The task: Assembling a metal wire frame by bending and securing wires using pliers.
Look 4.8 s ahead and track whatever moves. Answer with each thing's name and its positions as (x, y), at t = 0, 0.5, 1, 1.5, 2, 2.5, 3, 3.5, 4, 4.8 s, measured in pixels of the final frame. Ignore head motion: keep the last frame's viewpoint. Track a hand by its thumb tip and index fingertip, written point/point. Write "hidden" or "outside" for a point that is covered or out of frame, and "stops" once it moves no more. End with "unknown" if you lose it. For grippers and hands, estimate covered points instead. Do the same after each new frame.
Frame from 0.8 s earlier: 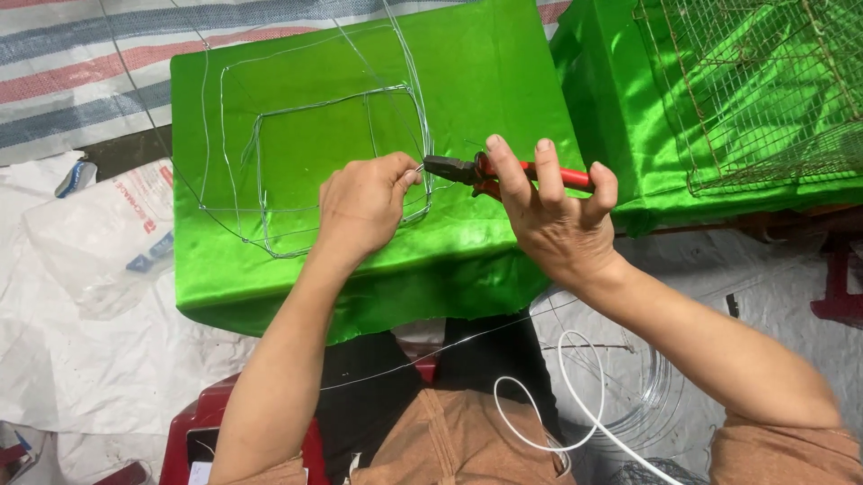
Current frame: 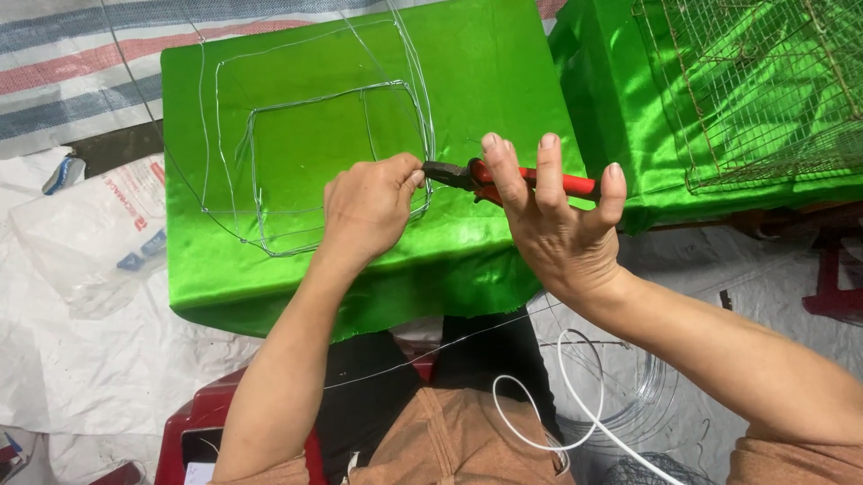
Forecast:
red-handled pliers: (502, 182) (505, 172) (504, 170) (533, 181) (531, 164) (531, 174) stops
silver wire frame: (321, 141) (320, 140) (320, 142) (322, 139) (325, 133) (325, 133) (326, 135) (340, 133) (349, 131) (344, 140)
right hand: (512, 154)/(495, 129) (533, 153)/(507, 133) (526, 151)/(531, 140) (557, 162)/(543, 147) (522, 197)/(538, 173) (492, 204)/(496, 192) (457, 186)/(453, 167) (456, 194)/(446, 187) (456, 195)/(446, 189) (445, 209)/(436, 205)

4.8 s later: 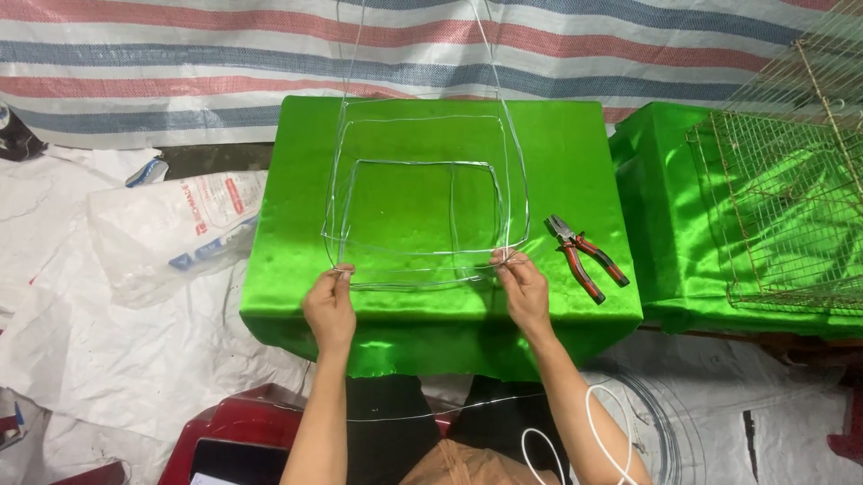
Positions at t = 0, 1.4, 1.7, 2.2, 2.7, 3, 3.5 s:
left hand: (347, 274)/(353, 271) (311, 191)/(316, 174) (347, 122)/(354, 105) (352, 96)/(356, 94) (349, 84)/(355, 82) (348, 102)/(351, 98) (345, 99)/(350, 90)

